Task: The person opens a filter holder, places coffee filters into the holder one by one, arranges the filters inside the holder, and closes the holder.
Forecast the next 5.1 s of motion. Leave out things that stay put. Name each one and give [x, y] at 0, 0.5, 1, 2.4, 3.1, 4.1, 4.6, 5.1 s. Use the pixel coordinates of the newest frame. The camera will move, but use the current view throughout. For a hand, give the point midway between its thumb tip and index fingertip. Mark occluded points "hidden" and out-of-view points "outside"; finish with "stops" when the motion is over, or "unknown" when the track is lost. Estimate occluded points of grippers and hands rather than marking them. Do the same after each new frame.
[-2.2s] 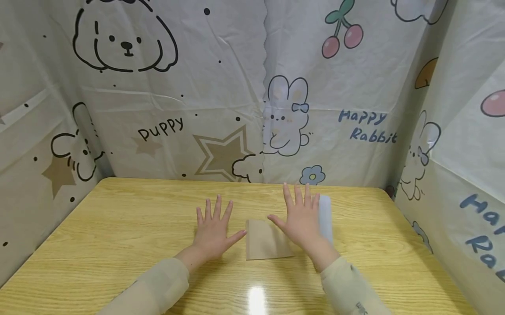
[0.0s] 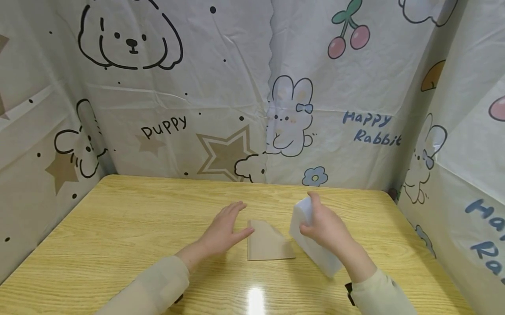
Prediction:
white filter holder with translucent lid: [312, 242] [296, 252] [284, 259] [259, 260] [253, 260] [249, 261] [247, 260] [246, 258]
left hand: [245, 214] [261, 226] [263, 240] [242, 253] [236, 255] [230, 256] [228, 256] [224, 253]
right hand: [299, 207] [279, 218] [265, 226] [250, 236] [250, 236] [255, 237] [258, 237] [262, 229]

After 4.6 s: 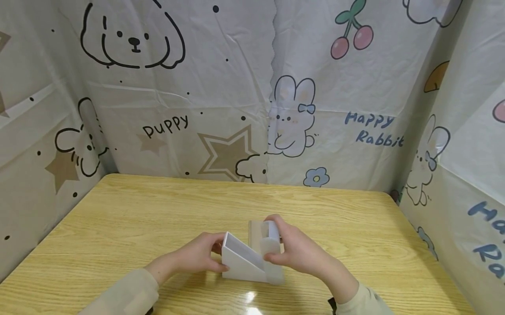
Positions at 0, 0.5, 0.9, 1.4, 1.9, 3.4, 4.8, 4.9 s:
white filter holder with translucent lid: [249, 261] [247, 258] [245, 256] [244, 254] [244, 252] [242, 250] stops
left hand: [229, 256] [225, 253] [223, 250] [220, 247] [219, 245] [213, 241] stops
right hand: [259, 237] [264, 229] [265, 227] [266, 223] [268, 226] [280, 232] [278, 244] [275, 246]

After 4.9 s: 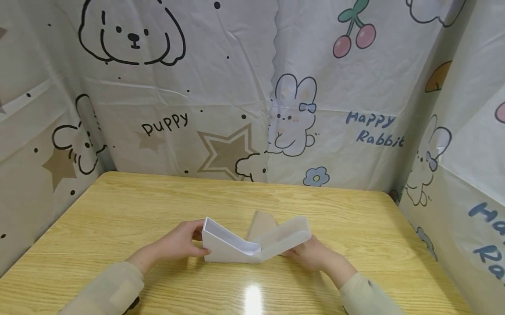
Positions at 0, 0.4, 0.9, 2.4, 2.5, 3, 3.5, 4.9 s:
brown paper coffee filter: [267, 230] [274, 228] [295, 227] [311, 239] [312, 238] [316, 229] [320, 207] [296, 190]
left hand: [211, 239] [211, 239] [211, 238] [214, 235] [215, 235] [217, 236] stops
right hand: [275, 245] [280, 242] [301, 239] [312, 233] [313, 233] [318, 223] [323, 202] [304, 187]

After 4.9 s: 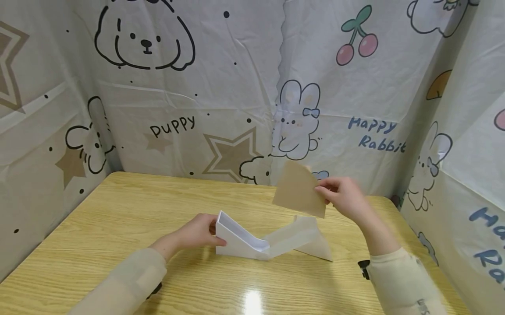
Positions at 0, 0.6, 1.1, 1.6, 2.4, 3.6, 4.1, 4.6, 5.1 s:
brown paper coffee filter: [300, 191] [284, 196] [269, 203] [257, 212] [248, 225] [242, 230] stops
right hand: [307, 188] [292, 193] [277, 201] [266, 210] [255, 221] [249, 229] [248, 230] [261, 211] [309, 210]

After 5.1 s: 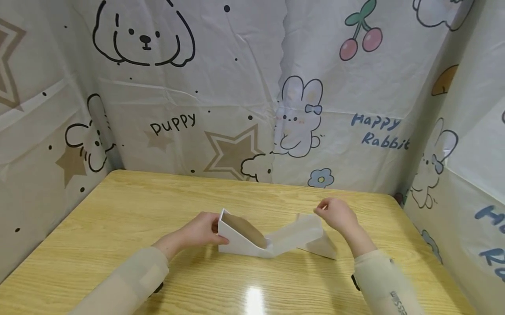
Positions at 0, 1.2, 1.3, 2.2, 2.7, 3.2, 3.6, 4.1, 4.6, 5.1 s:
brown paper coffee filter: [319, 242] [321, 237] [322, 236] [322, 227] [323, 224] [328, 215] [330, 208] [331, 202] [328, 194] [326, 189]
right hand: [311, 208] [322, 228] [322, 225] [323, 218] [325, 215] [327, 206] [331, 199] [333, 192] [332, 185] [330, 181]

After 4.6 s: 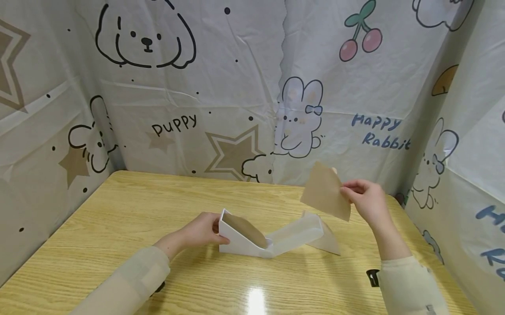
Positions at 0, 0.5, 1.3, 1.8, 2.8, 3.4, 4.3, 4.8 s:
brown paper coffee filter: [325, 192] [322, 187] [304, 189] [284, 194] [260, 207] [255, 213] [247, 223] [245, 226]
right hand: [332, 185] [330, 181] [314, 185] [296, 190] [271, 203] [264, 209] [255, 220] [251, 225]

